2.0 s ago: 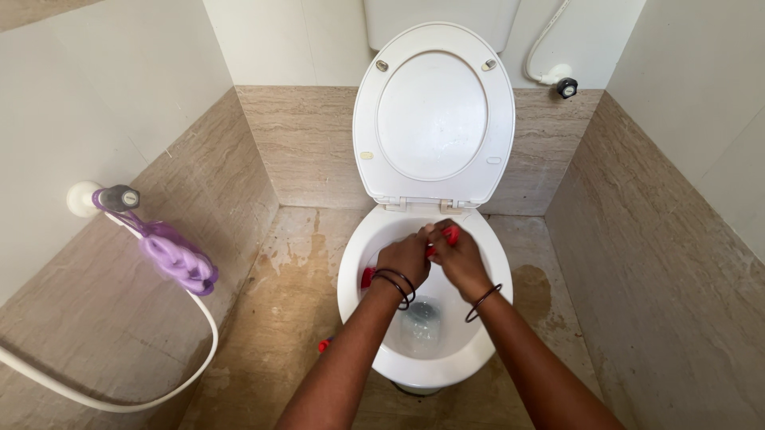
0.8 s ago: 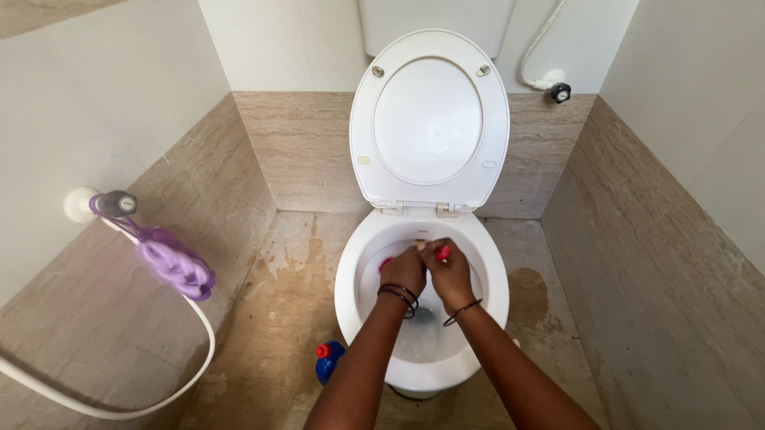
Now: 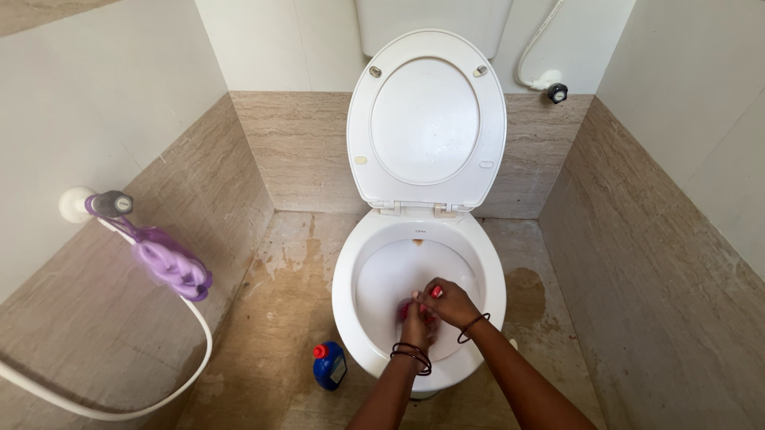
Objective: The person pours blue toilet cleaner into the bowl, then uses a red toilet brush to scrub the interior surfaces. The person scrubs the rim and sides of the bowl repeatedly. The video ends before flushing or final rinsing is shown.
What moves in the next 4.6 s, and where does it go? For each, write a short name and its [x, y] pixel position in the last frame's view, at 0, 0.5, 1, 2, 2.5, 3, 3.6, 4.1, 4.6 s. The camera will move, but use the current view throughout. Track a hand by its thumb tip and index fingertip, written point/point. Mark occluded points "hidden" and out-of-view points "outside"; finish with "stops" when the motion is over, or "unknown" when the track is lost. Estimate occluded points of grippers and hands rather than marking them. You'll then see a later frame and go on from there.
red toilet brush: [423, 305] [426, 242] [435, 304] [437, 287] [443, 282] [445, 260] [443, 294] [457, 263] [444, 306]
left hand: [414, 294]/[432, 304] [440, 229]/[442, 227] [447, 289]/[444, 279] [452, 277]/[449, 262] [456, 274]/[453, 259] [466, 276]/[463, 254] [460, 277]/[452, 265] [475, 237]/[471, 226] [466, 283]/[458, 278]
right hand: [418, 293]/[427, 298] [434, 227]/[435, 234] [429, 284]/[432, 283] [441, 277]/[441, 265] [449, 273]/[447, 260] [456, 271]/[460, 253] [455, 276]/[453, 264] [463, 237]/[459, 217] [456, 289]/[454, 282]

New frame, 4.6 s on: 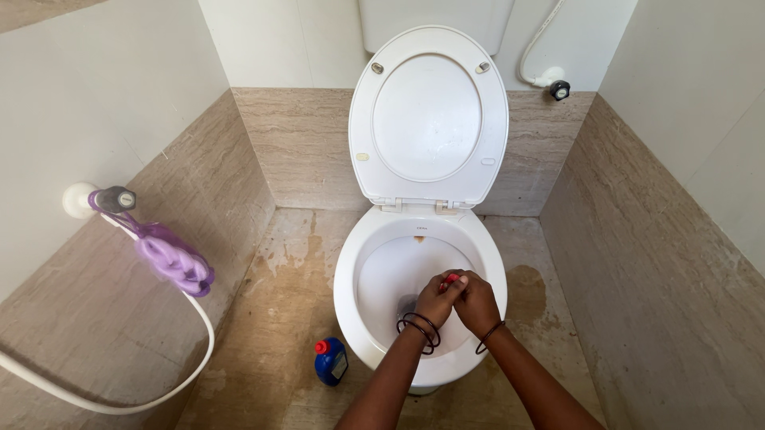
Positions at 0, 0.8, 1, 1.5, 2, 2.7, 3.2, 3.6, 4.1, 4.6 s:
red toilet brush: [441, 301] [453, 280] [444, 300] [438, 288] [422, 306] [421, 268] [422, 266] [414, 259] [420, 265] [403, 243]
left hand: [463, 278]/[455, 274] [463, 289]/[466, 260] [463, 311]/[454, 278] [449, 280]/[452, 267] [426, 306]/[429, 296] [428, 252]/[435, 253] [425, 256]/[440, 259] [414, 243]/[432, 246] [411, 246]/[430, 247] [408, 223]/[420, 229]
right hand: [453, 284]/[451, 277] [473, 253]/[477, 236] [461, 273]/[466, 258] [440, 263]/[444, 253] [426, 313]/[417, 312] [430, 271]/[426, 256] [431, 269]/[434, 260] [423, 242]/[417, 252] [417, 245]/[412, 254] [404, 235]/[401, 237]

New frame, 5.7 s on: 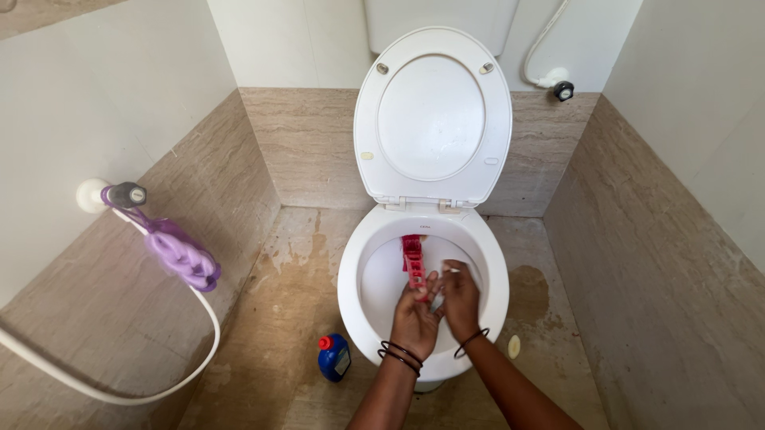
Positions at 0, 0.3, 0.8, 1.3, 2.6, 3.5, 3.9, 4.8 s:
red toilet brush: [417, 276] [427, 281] [426, 276] [433, 269] [426, 278] [411, 283] stops
left hand: [423, 288]/[429, 273] [442, 315]/[443, 294] [427, 301]/[429, 297] [417, 300]/[428, 294] [424, 313]/[443, 320] [407, 307]/[439, 306] [411, 306]/[444, 313] [427, 307]/[447, 312]
right hand: [443, 271]/[441, 267] [442, 286]/[431, 300] [427, 281]/[416, 296] [424, 281]/[425, 282] [420, 308]/[430, 280] [414, 307]/[422, 280] [412, 309]/[416, 284] [419, 312]/[425, 289]

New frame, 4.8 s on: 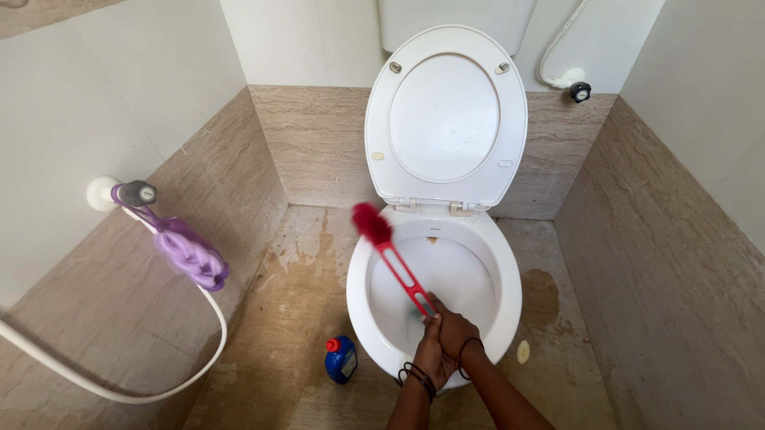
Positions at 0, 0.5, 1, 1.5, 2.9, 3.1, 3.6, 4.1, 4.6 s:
red toilet brush: [417, 294] [428, 286] [419, 291] [428, 287] [425, 289] [417, 293] [433, 287] [421, 291] [426, 283]
left hand: [434, 313]/[453, 318] [438, 315]/[449, 317] [434, 312]/[452, 319] [438, 312]/[459, 324] [434, 310]/[459, 322] [431, 312]/[457, 323] [435, 312]/[457, 323] [435, 311]/[460, 323] [432, 300]/[440, 310]

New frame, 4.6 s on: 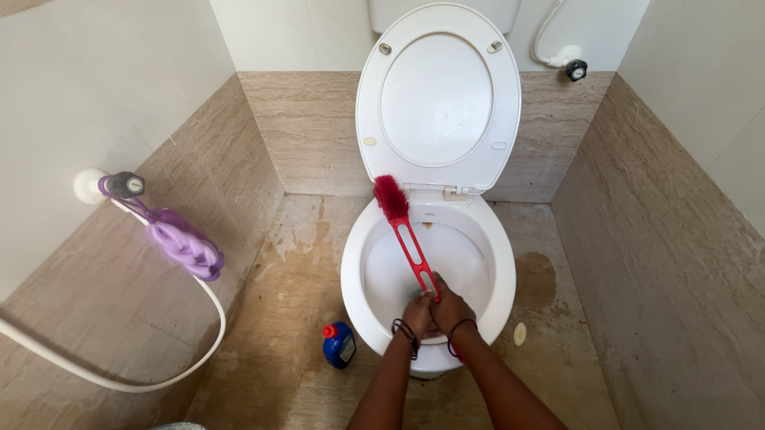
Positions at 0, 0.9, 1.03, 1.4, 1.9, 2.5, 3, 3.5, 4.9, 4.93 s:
red toilet brush: [422, 270] [408, 270] [409, 274] [408, 277] [415, 282] stops
left hand: [428, 287]/[437, 296] [410, 285]/[400, 270] [411, 291]/[400, 270] [409, 295]/[397, 272] [421, 305]/[400, 273] [425, 302]/[402, 272] [424, 302]/[408, 276] [420, 300]/[405, 276] [428, 305]/[414, 284] [428, 305]/[414, 284]
right hand: [430, 299]/[436, 273] [414, 282]/[413, 282] [413, 280]/[410, 276] [414, 280]/[414, 266] [425, 289]/[421, 268] [425, 284]/[420, 258] [425, 284]/[421, 260] [425, 284]/[422, 262] [431, 287]/[425, 266] [431, 287]/[426, 266]

